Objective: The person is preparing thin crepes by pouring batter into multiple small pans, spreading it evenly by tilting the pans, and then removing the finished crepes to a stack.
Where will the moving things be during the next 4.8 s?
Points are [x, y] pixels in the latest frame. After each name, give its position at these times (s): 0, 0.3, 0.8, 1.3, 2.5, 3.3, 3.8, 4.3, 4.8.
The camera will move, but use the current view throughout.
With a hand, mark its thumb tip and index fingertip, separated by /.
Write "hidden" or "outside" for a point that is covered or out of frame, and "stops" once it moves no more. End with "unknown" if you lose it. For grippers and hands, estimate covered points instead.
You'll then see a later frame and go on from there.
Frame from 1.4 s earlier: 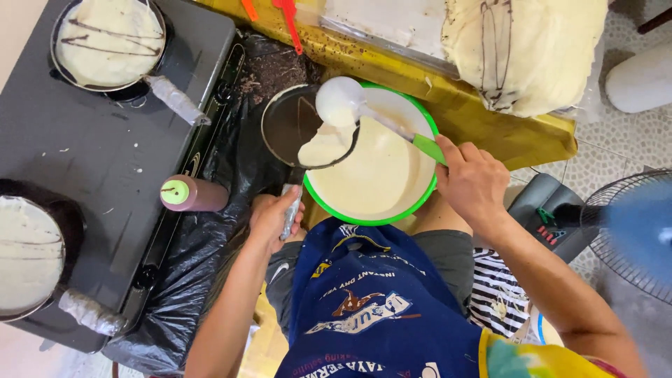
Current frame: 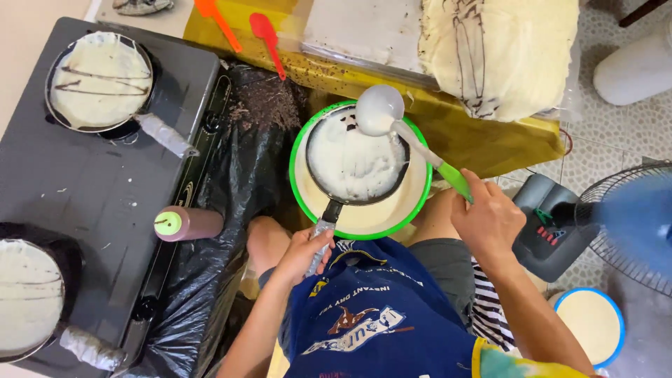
ladle with green handle: [410, 136] [391, 139] [414, 149] [391, 215] [399, 229] stops
small black pan with wrapped handle: [357, 155] [367, 159] [333, 179] [330, 168] [103, 68] stops
small black pan with wrapped handle: [100, 83] [100, 83] [100, 83] [100, 83] outside outside outside outside outside
thin crepe with chocolate drizzle: [101, 80] [101, 80] [101, 80] [101, 80] outside hidden hidden outside outside
left hand: [331, 230]/[330, 245] [337, 233]/[337, 250] [316, 238]/[308, 250] [286, 229]/[284, 238] [183, 148]/[198, 153] [122, 161]/[165, 156] [263, 255]/[295, 262] [337, 197]/[340, 203] [342, 171]/[330, 154]
right hand: [461, 194]/[462, 170] [451, 190]/[448, 164] [458, 193]/[461, 176] [417, 230]/[415, 220] [196, 35]/[178, 52] [506, 38]/[519, 1] [505, 27]/outside [507, 11]/outside [373, 83]/[375, 74]

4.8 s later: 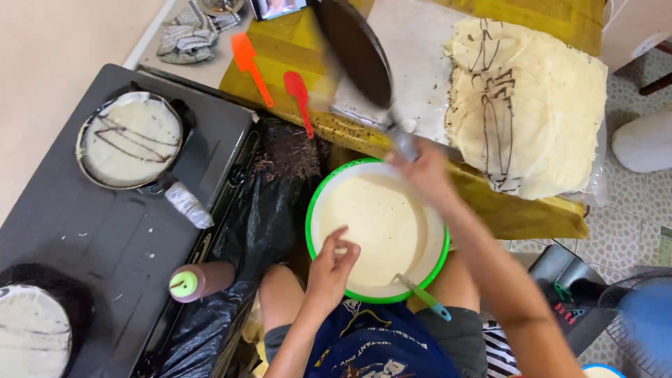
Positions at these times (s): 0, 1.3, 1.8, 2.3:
small black pan with wrapped handle: [354, 53] hidden [282, 109] [442, 42]
thin crepe with chocolate drizzle: [494, 50] [464, 94] [467, 88] [466, 77]
right hand: [394, 160]/[397, 150] [480, 65]/[484, 65] [456, 97]/[461, 92] [473, 76]/[474, 75]

